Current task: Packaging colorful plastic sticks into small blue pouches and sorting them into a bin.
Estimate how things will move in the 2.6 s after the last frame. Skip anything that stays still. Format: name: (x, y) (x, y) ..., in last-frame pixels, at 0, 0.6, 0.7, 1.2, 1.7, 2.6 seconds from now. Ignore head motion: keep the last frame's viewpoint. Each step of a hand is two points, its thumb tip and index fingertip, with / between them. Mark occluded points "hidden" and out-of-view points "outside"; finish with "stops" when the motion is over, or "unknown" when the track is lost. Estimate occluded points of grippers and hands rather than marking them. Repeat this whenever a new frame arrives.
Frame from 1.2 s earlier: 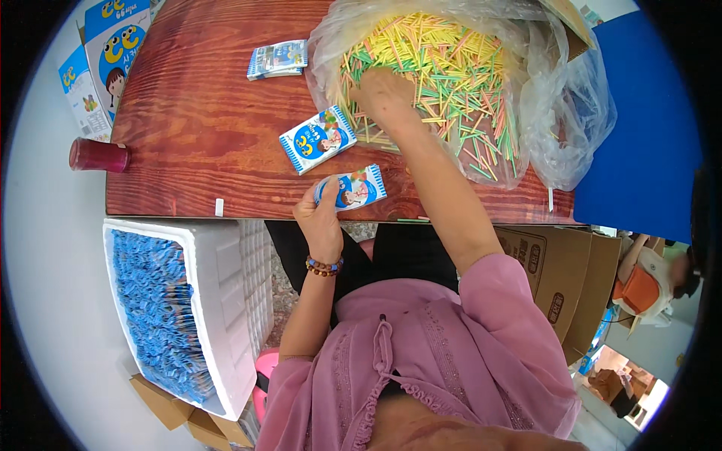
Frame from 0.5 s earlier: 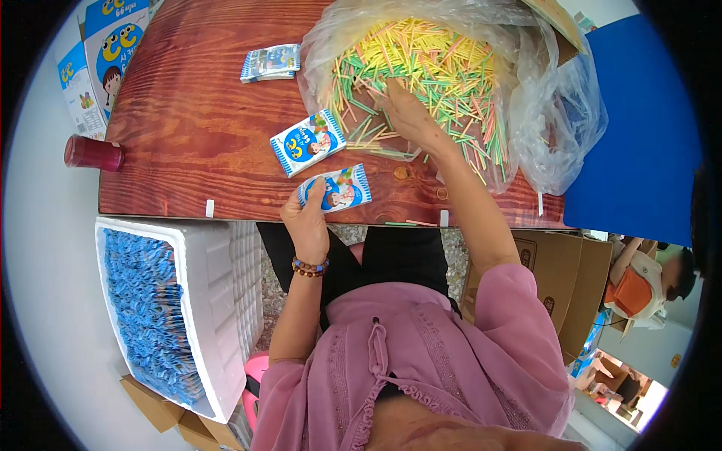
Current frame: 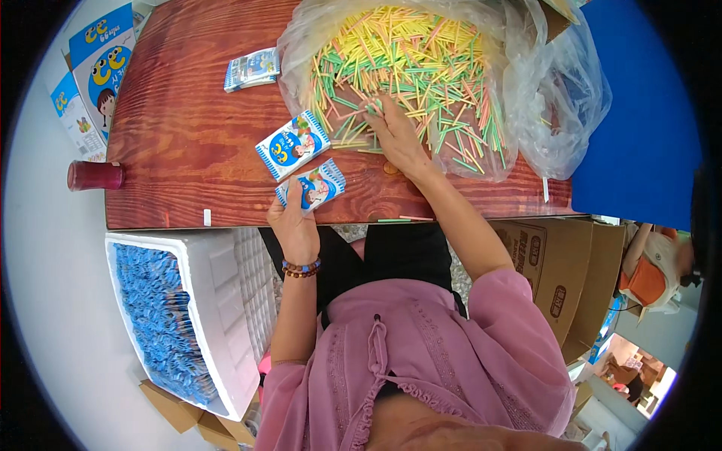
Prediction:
small blue printed pouch: (312, 187) (309, 186) (308, 185) (353, 155) (358, 160) (352, 134)
bunch of colorful plastic sticks: (371, 107) (378, 109) (381, 109) (431, 121) (413, 131) hidden
left hand: (291, 185)/(298, 179) (289, 184)/(295, 178) (289, 182)/(296, 177) (329, 150)/(339, 146) (337, 150)/(350, 146) (319, 140)/(340, 124)
right hand: (369, 116)/(369, 108) (372, 117)/(371, 111) (381, 108)/(376, 105) (431, 116)/(422, 109) (406, 127)/(396, 121) (396, 128)/(386, 105)

